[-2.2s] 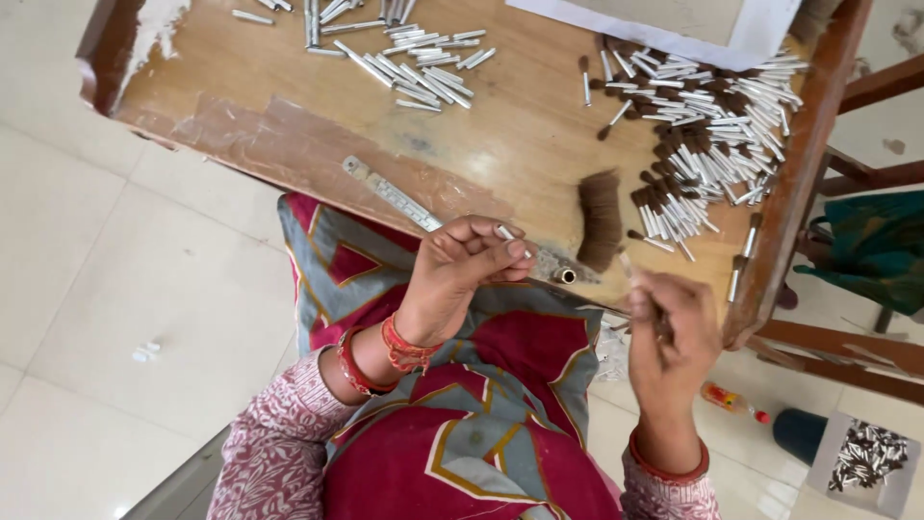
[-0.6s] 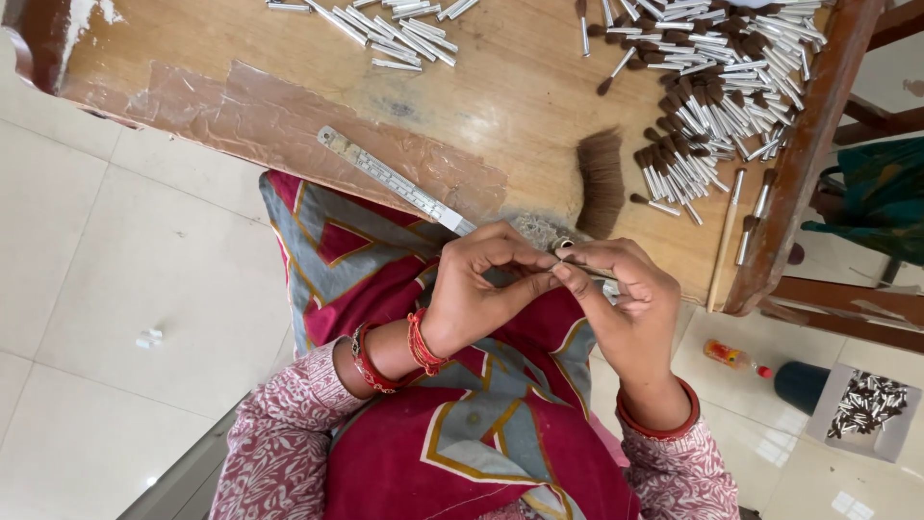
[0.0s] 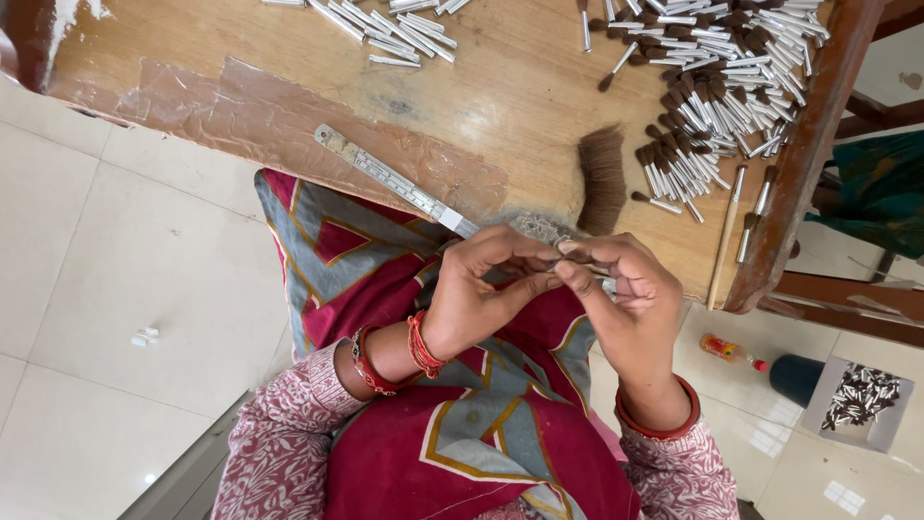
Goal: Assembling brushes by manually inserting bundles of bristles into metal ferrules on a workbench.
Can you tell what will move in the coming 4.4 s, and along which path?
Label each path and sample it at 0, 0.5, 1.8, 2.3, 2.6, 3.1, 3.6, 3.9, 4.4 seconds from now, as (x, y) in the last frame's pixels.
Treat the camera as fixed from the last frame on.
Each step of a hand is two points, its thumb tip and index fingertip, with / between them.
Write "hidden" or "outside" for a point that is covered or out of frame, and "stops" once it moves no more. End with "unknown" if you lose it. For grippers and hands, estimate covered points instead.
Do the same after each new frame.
silver ferrule with brown bristles: (577, 266) (552, 279) (492, 241) (519, 265) (536, 278) (575, 273) hidden hidden hidden
left hand: (551, 278)/(549, 252) (502, 313)/(501, 301) (435, 246)/(443, 209) (503, 278)/(508, 259) (527, 296)/(526, 285) (568, 291)/(560, 268) (609, 191)/(627, 148) (611, 210)/(636, 155) (596, 215)/(651, 150)
right hand: (567, 268)/(571, 252) (544, 284)/(547, 272) (502, 261)/(496, 242) (529, 290)/(531, 278) (552, 278)/(544, 260) (598, 266)/(595, 260) (632, 274)/(604, 246) (644, 267)/(615, 241) (611, 255)/(614, 244)

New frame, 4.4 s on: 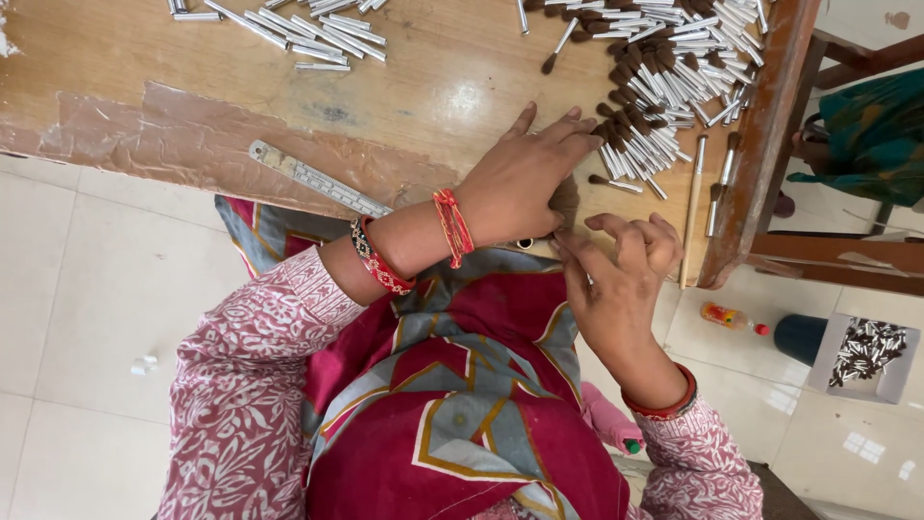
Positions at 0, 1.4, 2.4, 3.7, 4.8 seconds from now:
small brass shaping cup: (524, 241) (524, 241) (524, 241) (520, 264) (530, 242)
small tuft of brown bristles: (559, 235) (536, 266) (535, 305) (520, 263) (529, 241)
left hand: (549, 211)/(595, 138) (492, 271)/(488, 246) (511, 297)/(513, 297) (501, 273)/(503, 211) (289, 69)/(295, 55)
right hand: (567, 251)/(567, 240) (544, 270)/(543, 262) (541, 308)/(543, 296) (526, 284)/(531, 248) (524, 252)/(530, 234)

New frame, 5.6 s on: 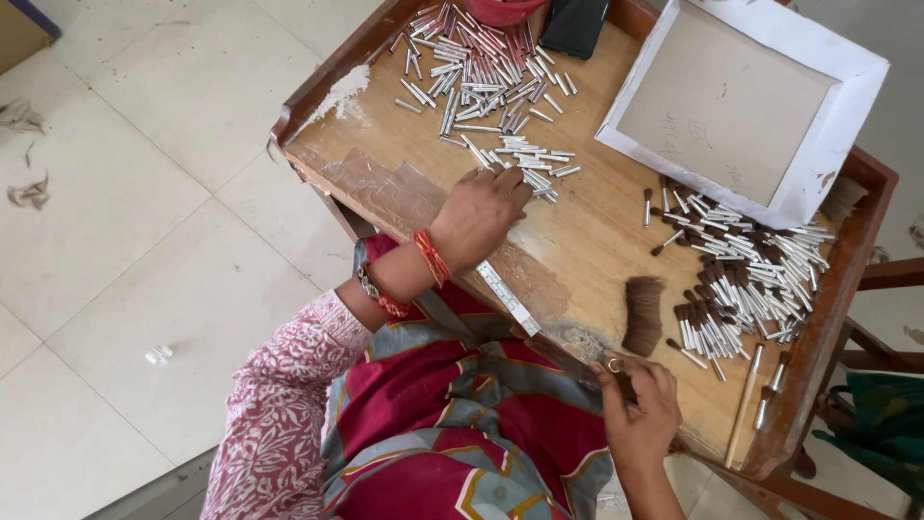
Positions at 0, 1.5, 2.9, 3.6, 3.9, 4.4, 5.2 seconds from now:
small tuft of brown bristles: (614, 363) (611, 362) (601, 407) (600, 414) (593, 408) (613, 403) (621, 405)
left hand: (517, 220)/(524, 204) (600, 369)/(603, 354) (590, 403)/(598, 411) (583, 403)/(580, 406) (582, 407)/(582, 411) (517, 188)/(516, 192) (493, 161)/(515, 165)
right hand: (606, 372)/(617, 362) (609, 389)/(623, 354) (612, 416)/(616, 407) (587, 423)/(601, 388) (596, 420)/(602, 400) (624, 411)/(626, 396) (627, 410)/(632, 398)

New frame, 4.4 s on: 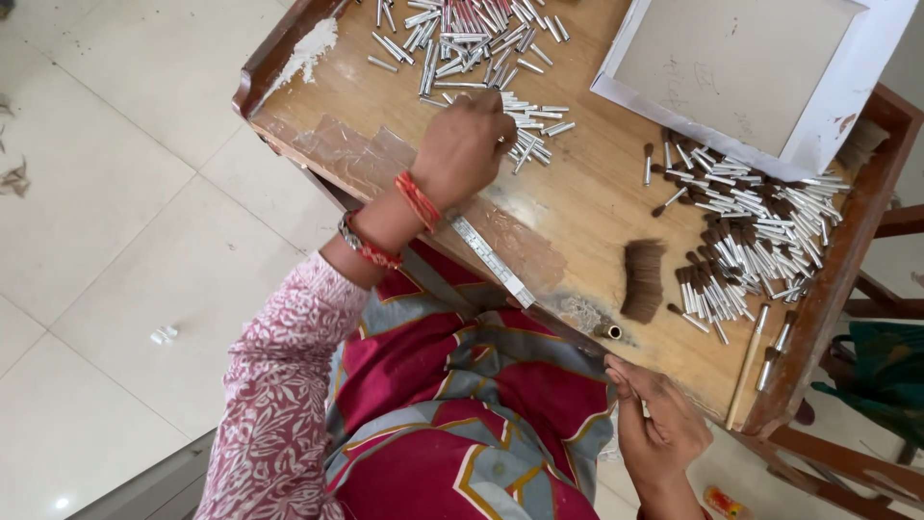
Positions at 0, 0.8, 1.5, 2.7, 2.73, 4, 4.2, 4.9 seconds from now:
left hand: (504, 147)/(503, 151) (478, 119)/(501, 123) (584, 340)/(588, 339) (580, 345)/(585, 339) (581, 346)/(584, 339) (584, 357)/(587, 350) (584, 358)/(587, 347) (588, 360)/(597, 344)

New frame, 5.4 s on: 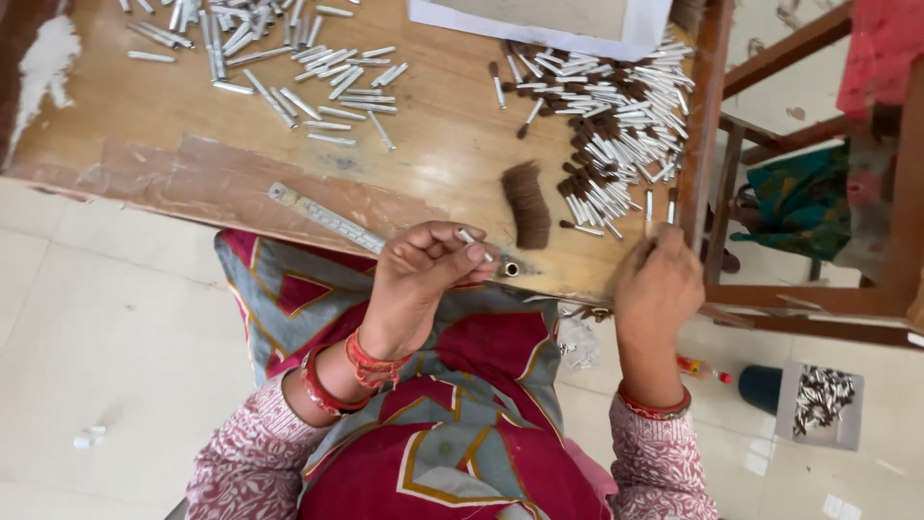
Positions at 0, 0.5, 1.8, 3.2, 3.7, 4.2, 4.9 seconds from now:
thin wooden stick: (648, 238) (534, 292) (668, 240) stops
small tuft of brown bristles: (488, 257) (487, 248) (505, 271) (447, 265) (442, 260) (458, 260) hidden
silver metal ferrule: (475, 246) (475, 237) (530, 276) (466, 274) (458, 269) (476, 270) hidden
left hand: (472, 252)/(476, 239) (469, 245)/(468, 234) (505, 292)/(502, 273) (389, 273)/(401, 240) (388, 271)/(403, 240) (407, 271)/(398, 236) (542, 221)/(556, 182)
right hand: (645, 243)/(661, 245) (539, 300)/(526, 277) (521, 284)/(521, 267) (472, 287)/(468, 269) (466, 282)/(457, 263) (486, 280)/(483, 261) (580, 279)/(553, 255)

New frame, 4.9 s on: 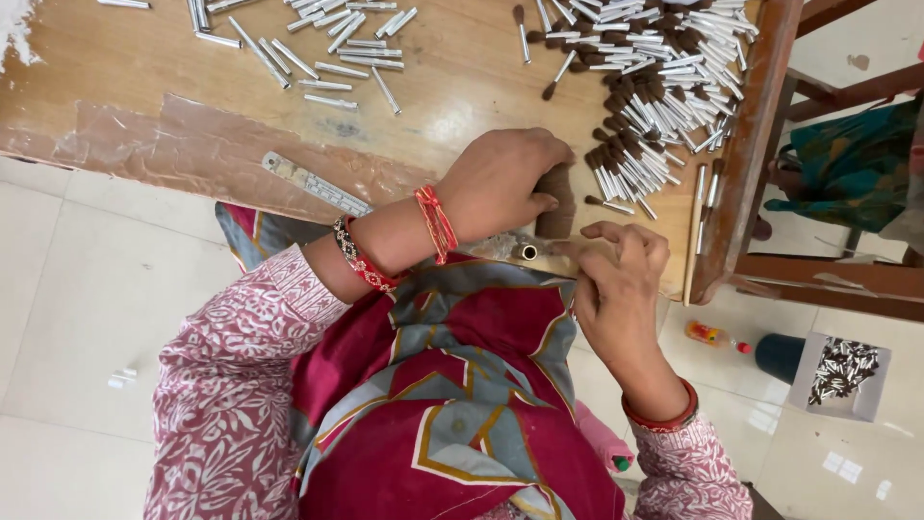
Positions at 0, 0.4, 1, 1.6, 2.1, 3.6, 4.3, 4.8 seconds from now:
small brass shaping cup: (528, 251) (528, 251) (528, 251) (528, 251) (528, 251) (528, 259) (523, 273) (553, 255)
small tuft of brown bristles: hidden (555, 241) (554, 256) (542, 256) (534, 289) (530, 256) (523, 270) (553, 253)
left hand: (548, 206)/(564, 162) (551, 228)/(585, 142) (550, 233)/(587, 154) (489, 214)/(485, 161) (517, 302)/(521, 286) (511, 269)/(524, 247) (508, 286)/(515, 229) (398, 117)/(399, 113)
right hand: (589, 271)/(559, 246) (574, 267)/(565, 250) (565, 268)/(563, 261) (558, 271)/(550, 249) (543, 303)/(542, 291) (545, 267)/(545, 253) (524, 292)/(544, 245) (540, 257)/(549, 245)

